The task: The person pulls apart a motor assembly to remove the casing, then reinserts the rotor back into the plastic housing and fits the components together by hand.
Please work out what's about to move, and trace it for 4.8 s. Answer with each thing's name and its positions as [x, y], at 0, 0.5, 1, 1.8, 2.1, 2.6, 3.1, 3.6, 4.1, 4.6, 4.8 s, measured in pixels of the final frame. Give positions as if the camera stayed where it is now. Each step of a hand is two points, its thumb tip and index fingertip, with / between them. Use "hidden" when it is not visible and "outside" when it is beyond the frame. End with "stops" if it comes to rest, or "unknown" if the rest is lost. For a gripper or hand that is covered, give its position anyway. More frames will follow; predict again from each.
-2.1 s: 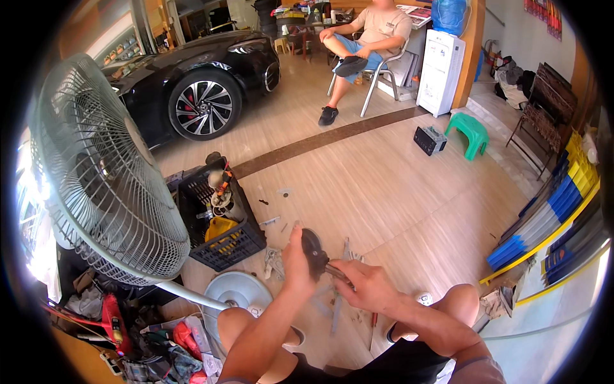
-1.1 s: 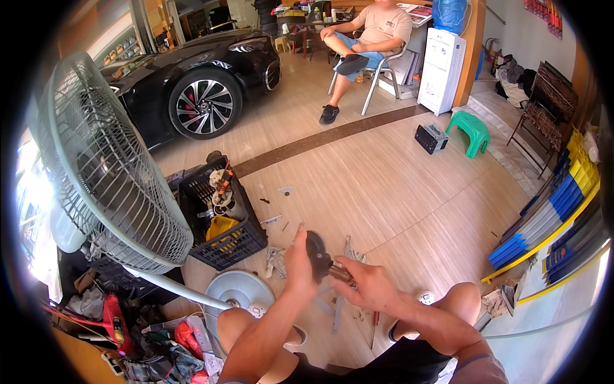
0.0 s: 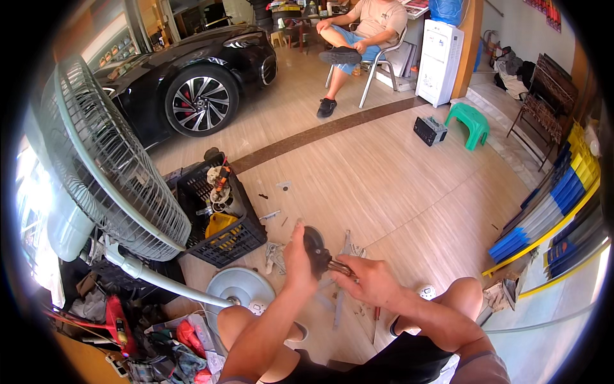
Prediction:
black plastic motor gear housing: [316, 252] [315, 252] [323, 244] [327, 252] [330, 249] [329, 248] [342, 250] [342, 250] [336, 251] [341, 251] [342, 255]
metal motor rotor with copper windings: [340, 268] [340, 267] [358, 249] [361, 255] [365, 247] [369, 246] [374, 244] [369, 247] [367, 250] [370, 250] [372, 252]
left hand: [299, 222]/[310, 236] [298, 222]/[310, 235] [293, 220]/[314, 217] [284, 216]/[313, 210] [288, 212]/[323, 206] [294, 214]/[325, 210] [330, 234]/[347, 229] [351, 248]/[351, 250] [350, 264]/[347, 250] [358, 266]/[355, 245] [361, 270]/[358, 249]
right hand: [337, 276]/[339, 262] [338, 275]/[343, 269] [354, 255]/[353, 244] [355, 262]/[355, 248] [363, 251]/[361, 239] [366, 251]/[365, 238] [371, 248]/[371, 234] [372, 248]/[371, 240] [377, 255]/[378, 239] [380, 247]/[379, 242] [378, 242]/[380, 249]

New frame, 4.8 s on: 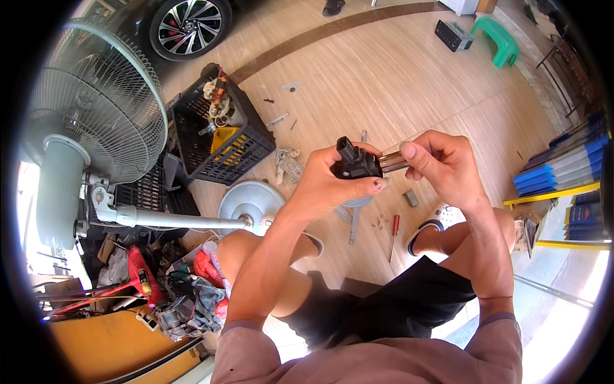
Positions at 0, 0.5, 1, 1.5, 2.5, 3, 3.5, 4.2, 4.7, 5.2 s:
left hand: [380, 184]/[377, 156] [387, 188]/[384, 163] stops
right hand: [403, 149]/[405, 157] [403, 145]/[413, 171] [405, 151]/[416, 173] [408, 147]/[418, 172] [411, 180]/[408, 153] [407, 164]/[415, 173] [410, 184]/[406, 152] [411, 183]/[407, 150] stops

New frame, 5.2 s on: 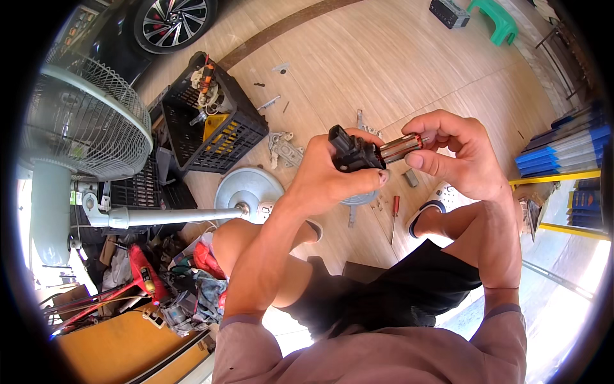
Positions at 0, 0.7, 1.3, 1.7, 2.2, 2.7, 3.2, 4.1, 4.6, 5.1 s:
right hand: [411, 162]/[408, 132] [409, 167]/[407, 132] [407, 165]/[405, 133] [405, 166]/[402, 136] [404, 171]/[401, 138] [405, 170]/[401, 137] [407, 170]/[403, 135] [403, 172]/[401, 138] [403, 170]/[400, 135] [403, 166]/[398, 133]

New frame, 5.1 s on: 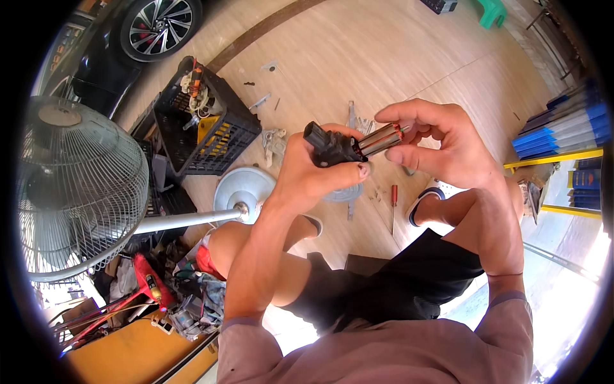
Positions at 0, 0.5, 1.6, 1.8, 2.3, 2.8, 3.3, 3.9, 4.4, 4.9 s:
metal motor rotor with copper windings: [380, 140] [379, 141] [383, 142] [382, 143] [383, 142] [385, 144] [385, 146] [387, 147] stops
left hand: [366, 168]/[360, 140] [364, 170]/[360, 144] [363, 174]/[361, 144] [362, 174]/[360, 145] [367, 171]/[363, 145] [364, 175]/[362, 146] [369, 175]/[365, 149] [370, 176]/[365, 150] stops
right hand: [393, 155]/[385, 122] [389, 159]/[383, 126] [396, 161]/[388, 125] [394, 163]/[387, 128] [393, 156]/[386, 125] [395, 163]/[386, 128] [393, 163]/[386, 133] [393, 167]/[386, 135] stops

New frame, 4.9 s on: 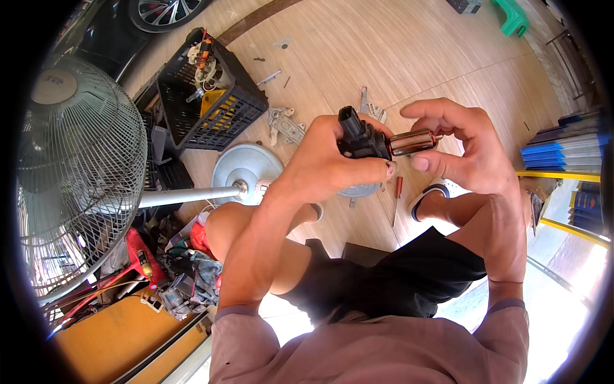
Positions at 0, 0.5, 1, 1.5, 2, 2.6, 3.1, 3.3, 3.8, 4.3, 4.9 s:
black plastic motor gear housing: [364, 139] [364, 144] [356, 144] [356, 146] [360, 142] [368, 141] [385, 129] [382, 128] [391, 100] [385, 100] [365, 112]
metal motor rotor with copper windings: [413, 142] [412, 149] [405, 146] [405, 150] [409, 145] [414, 142] [424, 116] [427, 105] [436, 89] [436, 101] [411, 120]
left hand: [390, 170]/[386, 143] [389, 177]/[386, 145] [384, 178]/[381, 145] [381, 180]/[377, 145] [386, 173]/[383, 147] [390, 172]/[385, 142] [402, 125]/[392, 134] [391, 89]/[387, 124] [342, 56]/[375, 93] [341, 56]/[371, 77] [331, 56]/[349, 74]
right hand: [415, 161]/[410, 127] [419, 167]/[410, 137] [416, 165]/[407, 132] [417, 169]/[409, 135] [416, 162]/[411, 135] [416, 156]/[413, 132] [428, 102]/[417, 103] [433, 94]/[419, 92] [450, 88]/[434, 73] [439, 107]/[430, 83] [412, 125]/[404, 99]

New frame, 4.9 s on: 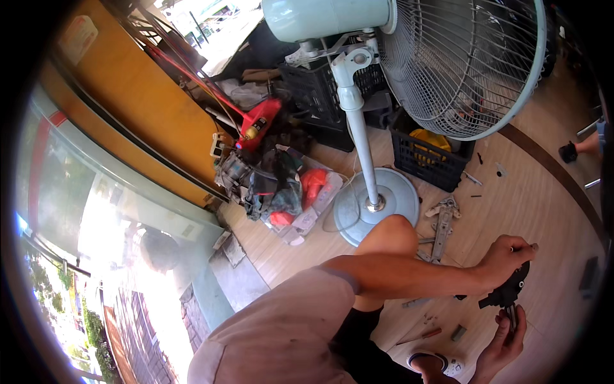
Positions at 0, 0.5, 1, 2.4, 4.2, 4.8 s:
black plastic motor gear housing: [508, 287] [506, 277] [503, 290] [508, 257] [505, 259] [515, 276]
metal motor rotor with copper windings: [510, 316] [510, 310] [510, 319] [517, 292] [511, 305] [522, 310]
left hand: [535, 246]/[526, 262] [531, 249]/[529, 251] [523, 254]/[525, 258] [521, 244]/[527, 228] [509, 257]/[524, 224] [525, 271]/[534, 242]
right hand: [510, 319]/[520, 303] [508, 312]/[513, 299] [505, 320]/[508, 310] [529, 292]/[515, 288] [518, 300]/[508, 294] [514, 316]/[527, 297]

